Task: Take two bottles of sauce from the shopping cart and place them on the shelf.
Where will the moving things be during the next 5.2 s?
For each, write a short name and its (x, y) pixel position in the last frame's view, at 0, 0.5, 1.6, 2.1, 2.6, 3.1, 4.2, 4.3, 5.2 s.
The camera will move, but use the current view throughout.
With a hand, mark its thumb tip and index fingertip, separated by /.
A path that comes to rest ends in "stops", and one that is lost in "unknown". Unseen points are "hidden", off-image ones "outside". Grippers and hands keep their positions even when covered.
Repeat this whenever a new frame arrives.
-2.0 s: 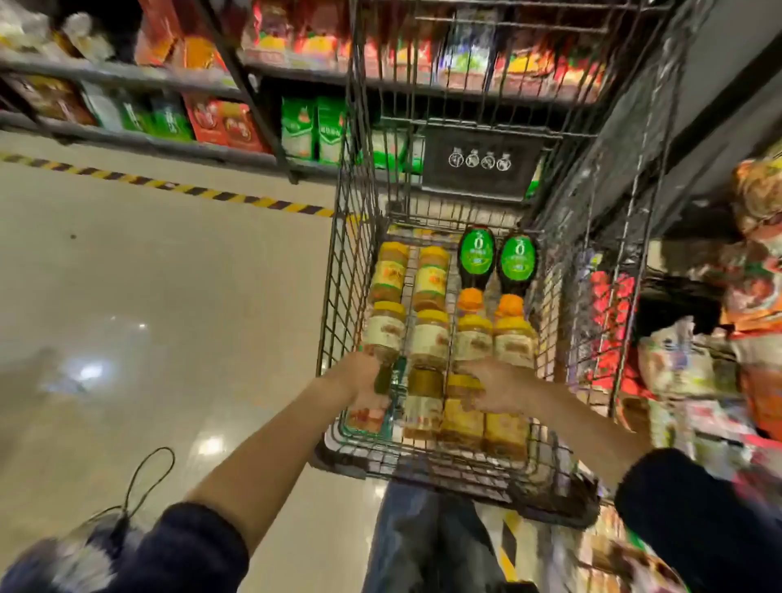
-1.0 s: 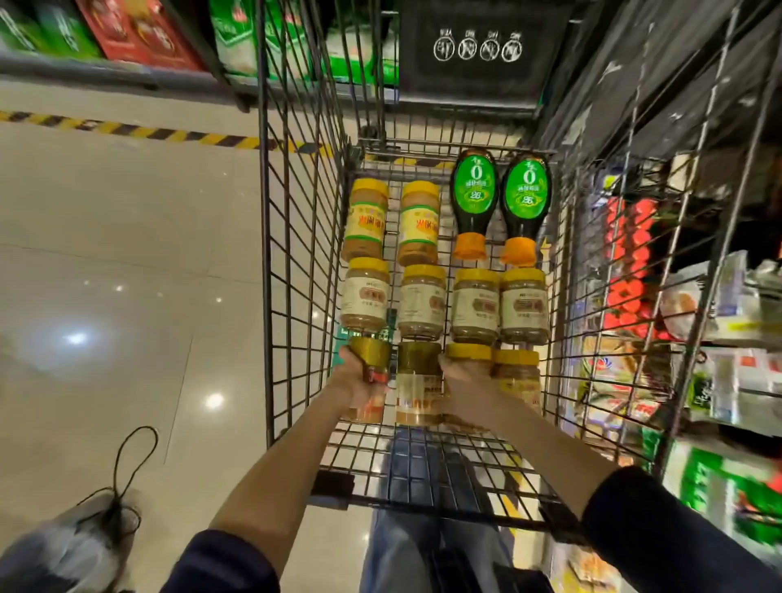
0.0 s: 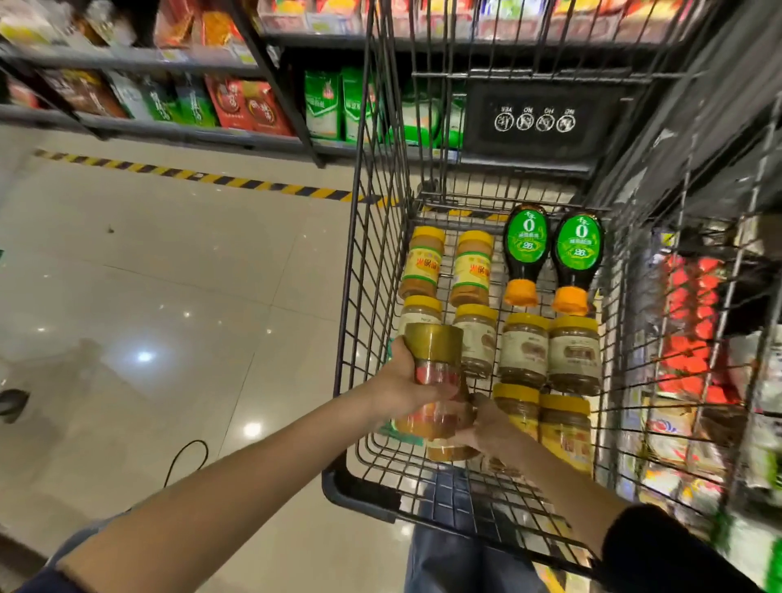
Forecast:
gold-lidded sauce jar with red label: (431, 379) (467, 328) hidden hidden hidden hidden hidden hidden hidden
gold-lidded sauce jar with white label: (455, 434) (626, 371) hidden hidden hidden hidden hidden hidden hidden
left hand: (457, 389)/(422, 342) (510, 358)/(480, 247) unknown
right hand: (437, 446)/(450, 412) (632, 485)/(605, 324) unknown

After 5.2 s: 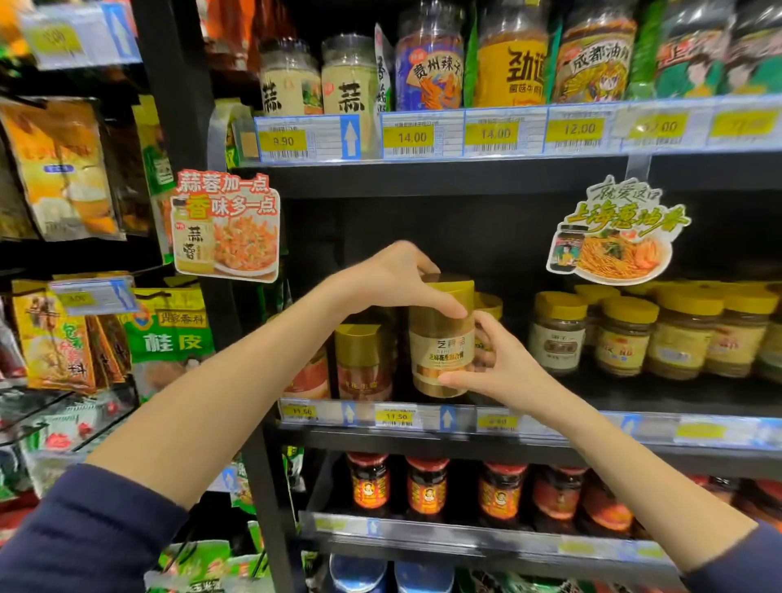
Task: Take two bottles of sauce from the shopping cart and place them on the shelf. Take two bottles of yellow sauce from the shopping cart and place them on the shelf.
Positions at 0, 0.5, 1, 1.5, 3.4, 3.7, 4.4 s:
gold-lidded sauce jar with white label: (441, 339) (421, 361) stops
left hand: (467, 305)/(439, 274) (446, 335)/(424, 295) (441, 351)/(420, 300) (383, 448)/(372, 374) outside outside outside
right hand: (434, 378)/(449, 315) (470, 432)/(464, 374) (467, 439)/(460, 393) (481, 452)/(461, 394) outside outside outside

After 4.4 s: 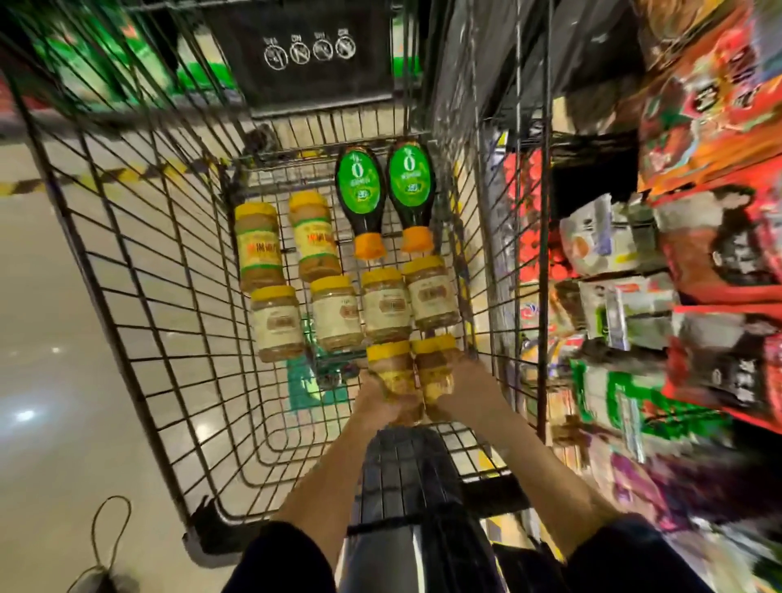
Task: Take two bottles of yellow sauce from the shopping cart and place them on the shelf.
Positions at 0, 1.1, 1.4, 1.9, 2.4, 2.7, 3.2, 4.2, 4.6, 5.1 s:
yellow sauce jar with yellow label: (393, 374) (324, 395) (317, 402) (360, 443) hidden hidden hidden hidden hidden hidden
yellow sauce jar with yellow label: (437, 372) (417, 377) (415, 377) (644, 404) hidden hidden hidden hidden hidden hidden
left hand: (419, 402)/(388, 381) (346, 426)/(339, 384) (347, 459)/(321, 379) outside/(335, 367) unknown
right hand: (439, 391)/(445, 362) (400, 402)/(425, 376) (396, 425)/(412, 377) (599, 516)/(670, 368) unknown

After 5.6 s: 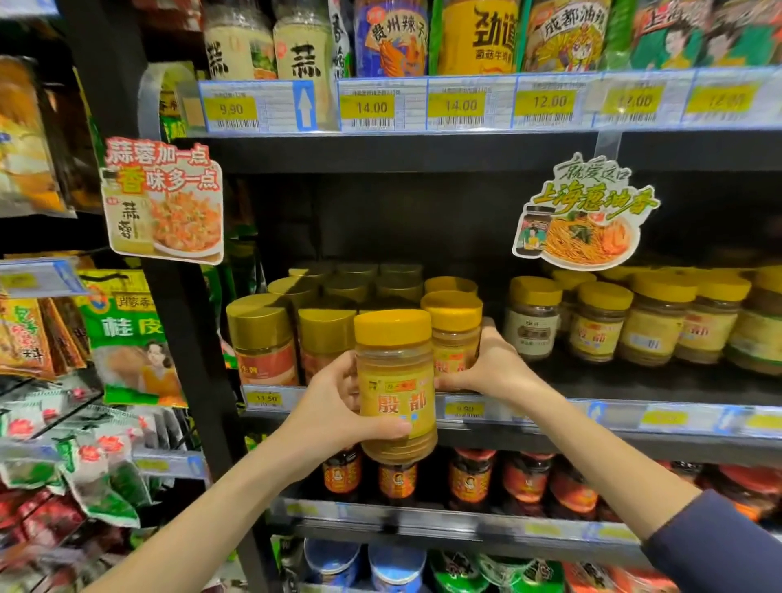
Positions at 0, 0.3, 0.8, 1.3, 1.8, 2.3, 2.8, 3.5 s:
yellow sauce jar with yellow label: (396, 385) (454, 377) (539, 380) (552, 322) (519, 347) (519, 344) (515, 349) hidden
left hand: (412, 435)/(393, 357) (474, 427)/(448, 345) (551, 428)/(532, 344) (449, 431)/(449, 368) (441, 448)/(439, 380) (449, 443)/(439, 375) (392, 479)/(407, 408) outside
right hand: (429, 379)/(459, 325) (493, 351)/(489, 291) (539, 373)/(539, 310) (553, 316)/(551, 268) (521, 359)/(524, 297) (516, 353)/(517, 297) (553, 465)/(547, 387) outside/(53, 569)

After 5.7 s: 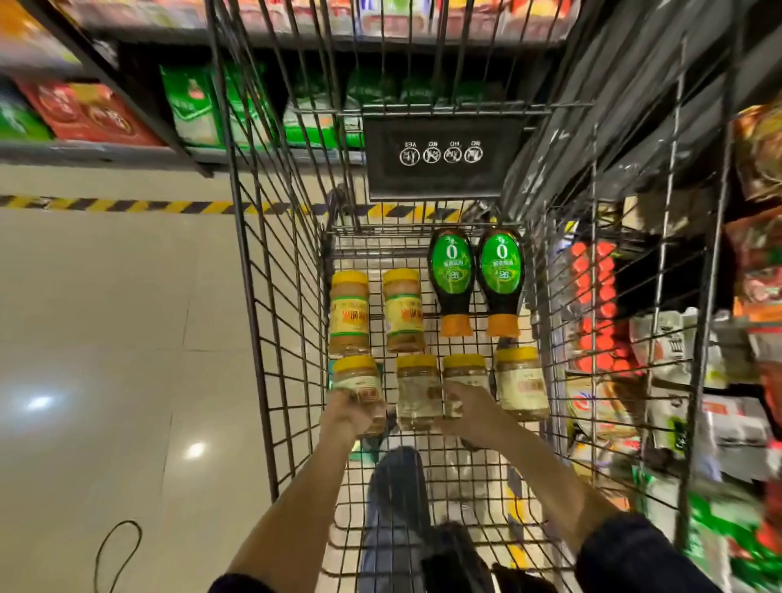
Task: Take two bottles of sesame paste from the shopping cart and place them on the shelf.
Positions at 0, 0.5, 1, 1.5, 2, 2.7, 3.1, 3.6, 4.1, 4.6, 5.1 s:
sesame paste jar with yellow lid: (359, 391) (371, 365) (349, 401) (367, 498) hidden hidden hidden hidden hidden hidden hidden
sesame paste jar with yellow lid: (418, 391) (413, 407) (412, 379) (431, 419) hidden hidden hidden hidden hidden hidden hidden
left hand: (386, 394)/(368, 393) (406, 384)/(403, 357) (388, 419)/(373, 401) (445, 568)/(401, 475) unknown
right hand: (432, 426)/(435, 390) (414, 402)/(422, 403) (391, 409)/(396, 402) (403, 457)/(415, 415) unknown

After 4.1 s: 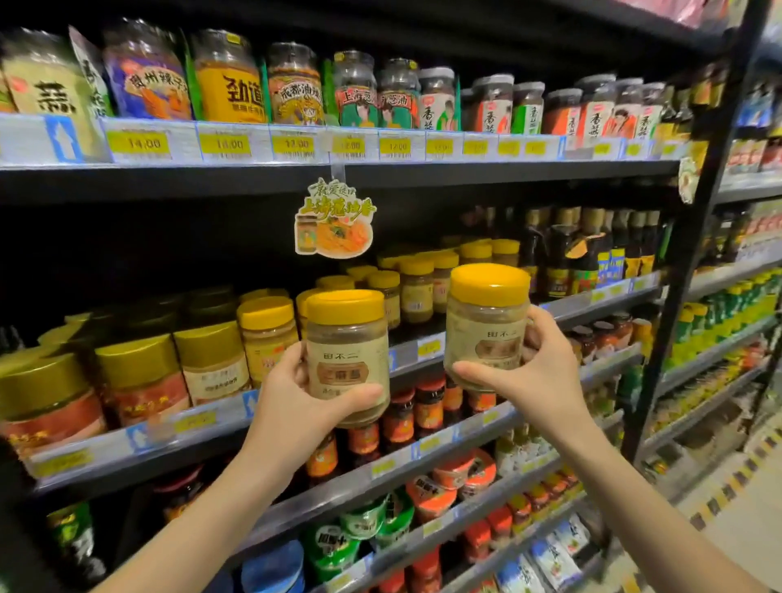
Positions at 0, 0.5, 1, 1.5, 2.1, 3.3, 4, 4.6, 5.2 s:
sesame paste jar with yellow lid: (347, 356) (311, 326) (301, 323) (320, 323) (350, 325) (443, 269) (419, 307) stops
sesame paste jar with yellow lid: (486, 326) (397, 300) (374, 313) (370, 320) stops
left hand: (384, 399)/(346, 338) (346, 359)/(307, 317) (326, 356)/(292, 317) (349, 352)/(311, 318) (385, 352)/(337, 323) (431, 348)/(399, 300) (404, 390)/(375, 345) (394, 396)/(371, 350) (382, 405)/(377, 353)
right hand: (455, 373)/(495, 302) (376, 324)/(403, 279) (361, 339)/(385, 306) (354, 348)/(383, 310) (367, 339)/(388, 306) (440, 263)/(412, 240) (416, 311)/(391, 279) (420, 310)/(389, 276) (486, 367)/(460, 331)

